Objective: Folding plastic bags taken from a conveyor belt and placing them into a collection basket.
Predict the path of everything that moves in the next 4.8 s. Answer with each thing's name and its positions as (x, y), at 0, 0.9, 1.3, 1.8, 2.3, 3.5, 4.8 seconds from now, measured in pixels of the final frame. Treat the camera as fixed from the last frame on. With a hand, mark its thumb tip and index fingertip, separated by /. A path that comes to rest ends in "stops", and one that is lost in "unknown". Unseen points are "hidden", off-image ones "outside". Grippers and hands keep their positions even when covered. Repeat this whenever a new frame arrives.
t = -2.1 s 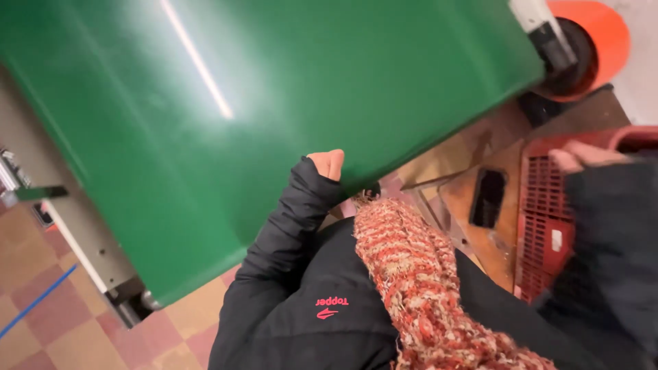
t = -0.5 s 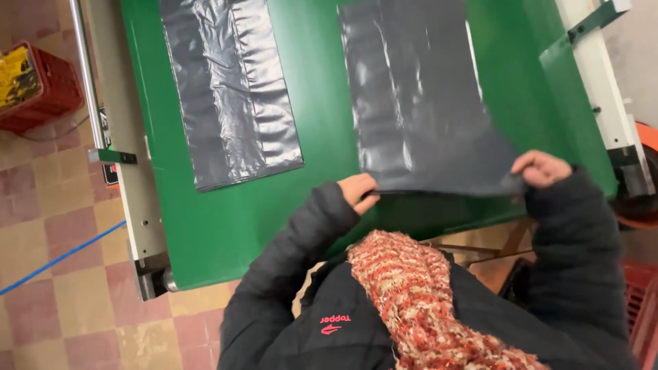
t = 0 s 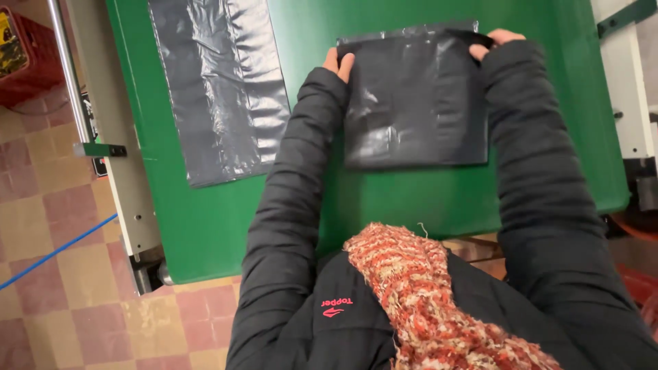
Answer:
dark gray plastic bag: (414, 101) (411, 130) (419, 133) (441, 142) (442, 130) (429, 145) (429, 145)
dark gray plastic bag: (221, 87) (221, 87) (221, 87) (221, 87) (221, 125) (280, 130) (257, 142)
left hand: (351, 59)/(338, 54) (320, 102)/(360, 101) (375, 171)/(374, 144) (403, 131)/(398, 144) (328, 163)/(311, 145) (241, 108)/(240, 100) (256, 169)/(240, 145)
right hand: (473, 53)/(480, 43) (465, 142)/(459, 136) (438, 160)/(436, 149) (450, 169)/(445, 159) (435, 153)/(441, 139) (351, 88)/(357, 76) (332, 154)/(323, 148)

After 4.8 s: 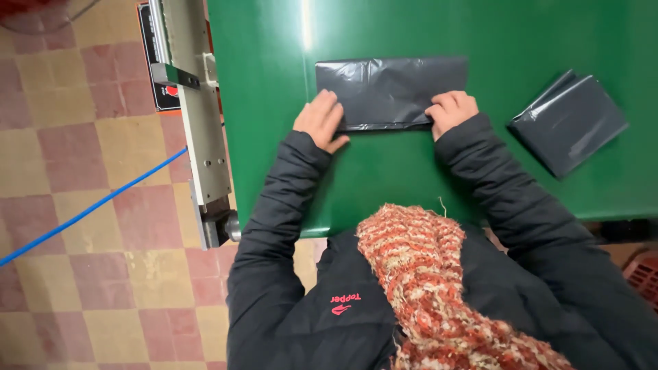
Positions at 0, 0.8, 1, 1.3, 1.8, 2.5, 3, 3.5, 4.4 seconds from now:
dark gray plastic bag: (569, 122) (569, 122) (569, 122) (616, 137) outside hidden hidden outside hidden
dark gray plastic bag: (391, 95) (416, 108) (446, 121) (565, 124) (640, 140) hidden hidden outside hidden
left hand: (342, 128)/(329, 97) (394, 100)/(379, 88) (424, 108)/(418, 99) (553, 86)/(541, 70) (653, 118)/(645, 85) outside outside outside outside
right hand: (434, 122)/(428, 113) (422, 125)/(421, 118) (450, 137)/(467, 116) (594, 128)/(609, 107) (652, 160)/outside unknown

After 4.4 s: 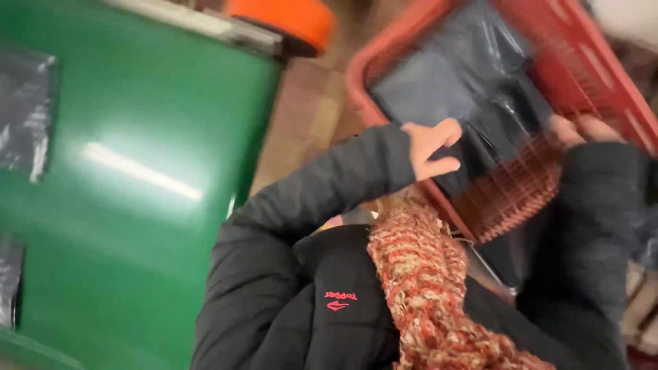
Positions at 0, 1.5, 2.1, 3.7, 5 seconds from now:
dark gray plastic bag: (25, 111) (307, 22) (331, 43) (365, 75) (363, 70)
dark gray plastic bag: (9, 283) (9, 283) (9, 283) (9, 283) (61, 148)
left hand: (451, 162)/(448, 136) (325, 135)/(323, 130) (272, 32)/(266, 34) (348, 104)/(351, 115) (219, 197)/(200, 181)
right hand: (551, 127)/(563, 124) (441, 72)/(435, 72) outside (361, 124)/(353, 121) (248, 160)/(236, 157)

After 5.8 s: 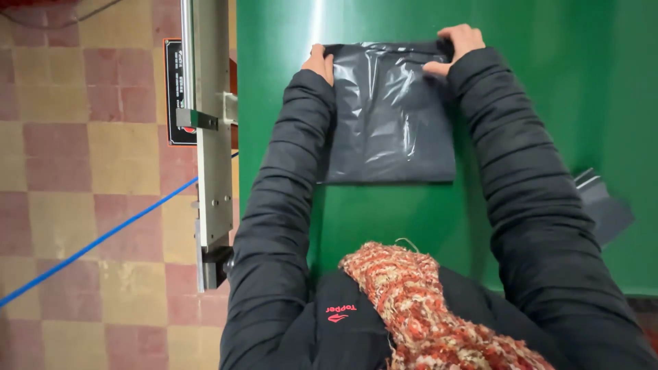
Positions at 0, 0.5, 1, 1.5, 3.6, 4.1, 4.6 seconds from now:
dark gray plastic bag: (391, 113) (378, 109) (373, 144) (393, 169) hidden hidden hidden
left hand: (331, 54)/(324, 46) (346, 91)/(370, 98) (326, 175)/(315, 141) (370, 175)/(373, 180) (440, 192)/(440, 175) (467, 203)/(471, 190) (360, 196)/(358, 208)
right hand: (429, 64)/(444, 34) (424, 72)/(428, 64) (417, 167)/(413, 163) (383, 209)/(375, 198) unknown

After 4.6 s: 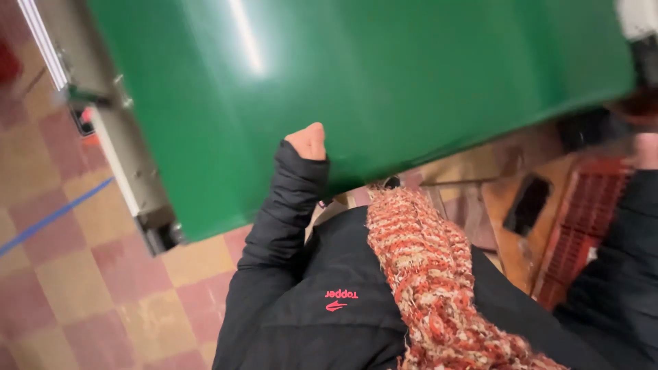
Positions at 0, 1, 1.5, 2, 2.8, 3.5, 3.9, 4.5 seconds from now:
dark gray plastic bag: hidden (549, 75) (549, 75) (549, 75) (611, 103) (615, 128) (587, 104) (591, 125)

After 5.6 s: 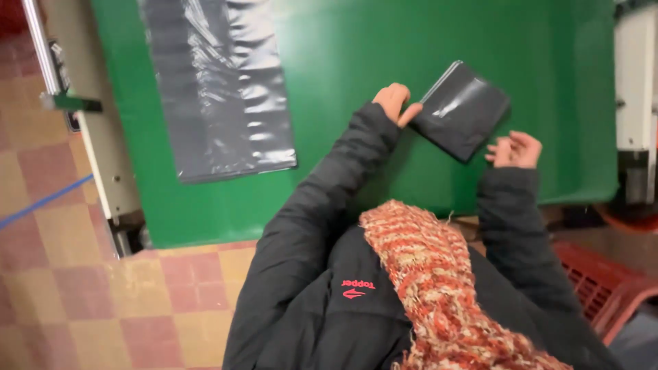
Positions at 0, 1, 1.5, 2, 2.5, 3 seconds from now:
dark gray plastic bag: (218, 82) (246, 93) (284, 63) (268, 89) (257, 101) (299, 110)
left hand: (413, 106)/(398, 99) (226, 185)/(225, 178) (219, 16)/(212, 13) (202, 68)/(245, 60) (234, 147)/(226, 132) (268, 92)/(279, 107)
right hand: (496, 133)/(488, 132) (344, 169)/(340, 159) outside (304, 61)/(300, 56) (289, 140)/(274, 122) (323, 128)/(320, 113)

